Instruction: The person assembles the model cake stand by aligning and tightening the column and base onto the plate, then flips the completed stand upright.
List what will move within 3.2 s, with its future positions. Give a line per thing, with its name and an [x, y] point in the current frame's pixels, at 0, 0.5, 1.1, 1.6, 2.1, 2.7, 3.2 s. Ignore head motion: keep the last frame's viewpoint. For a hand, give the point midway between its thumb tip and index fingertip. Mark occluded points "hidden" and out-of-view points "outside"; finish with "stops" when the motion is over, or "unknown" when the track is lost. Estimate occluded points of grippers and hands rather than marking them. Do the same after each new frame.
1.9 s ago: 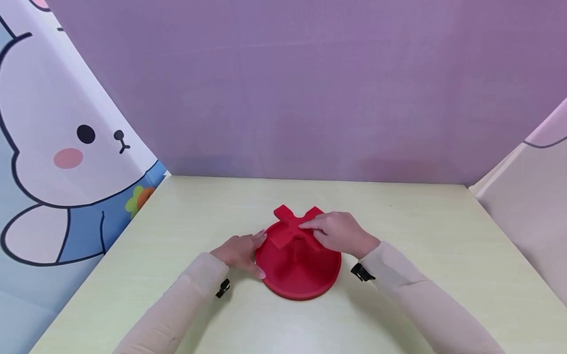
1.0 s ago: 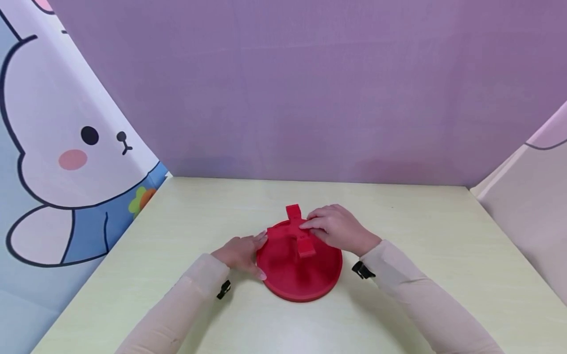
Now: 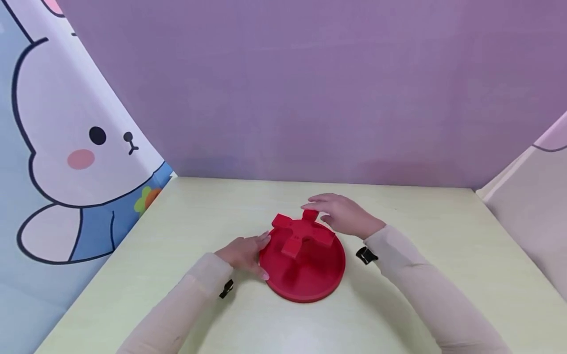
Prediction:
right hand: [309, 215] [305, 218] [314, 231] [319, 239] [321, 219] [311, 213] [318, 217]

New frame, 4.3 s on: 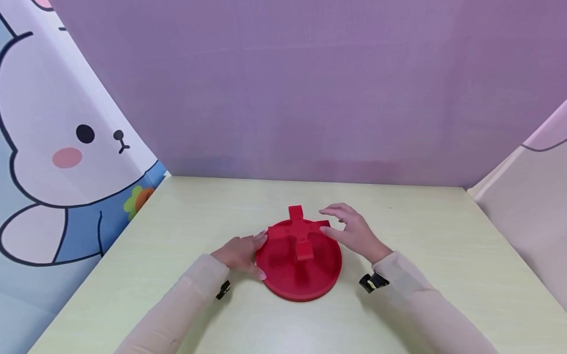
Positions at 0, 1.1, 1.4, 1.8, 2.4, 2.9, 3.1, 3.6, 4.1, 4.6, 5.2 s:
right hand: [318, 222] [313, 238] [311, 218] [303, 227] [307, 232] [306, 234] [305, 237] [309, 224] [305, 227] [306, 228] [323, 216]

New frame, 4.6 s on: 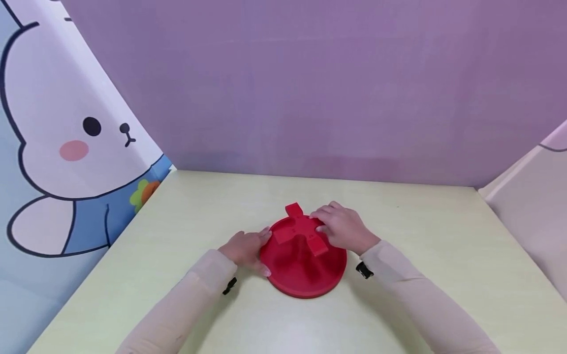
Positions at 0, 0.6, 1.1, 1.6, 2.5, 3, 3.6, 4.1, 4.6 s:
red round cake stand plate: [303, 259] [304, 256] [304, 256] [304, 256] [303, 257] [303, 257] [306, 261] [302, 252] [302, 241]
red cross-shaped base with column: [305, 226] [305, 224] [305, 224] [305, 224] [305, 224] [304, 224] [306, 222] [301, 208] [295, 193]
left hand: [269, 254] [269, 244] [263, 226] [264, 231] [268, 246] [268, 244] [269, 248] [263, 240] [261, 232]
right hand: [312, 226] [330, 214] [345, 221] [345, 231] [335, 248] [333, 247] [338, 245] [340, 239] [339, 236]

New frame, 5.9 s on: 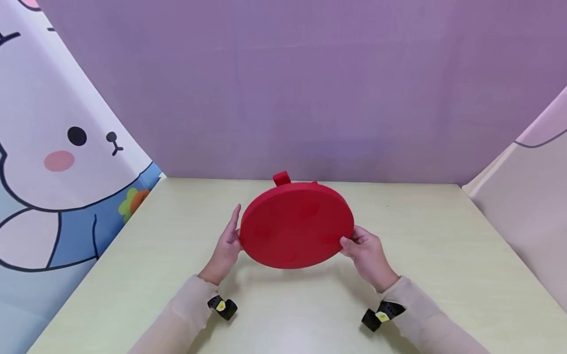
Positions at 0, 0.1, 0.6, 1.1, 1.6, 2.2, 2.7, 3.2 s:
red round cake stand plate: [297, 226] [297, 224] [296, 223] [303, 222] [301, 223] [301, 228] [305, 231] [307, 233]
left hand: [244, 219] [249, 224] [253, 227] [261, 217] [262, 213] [261, 216] [265, 220] [269, 222]
right hand: [335, 233] [337, 233] [334, 231] [340, 216] [340, 216] [342, 220] [344, 224] [346, 225]

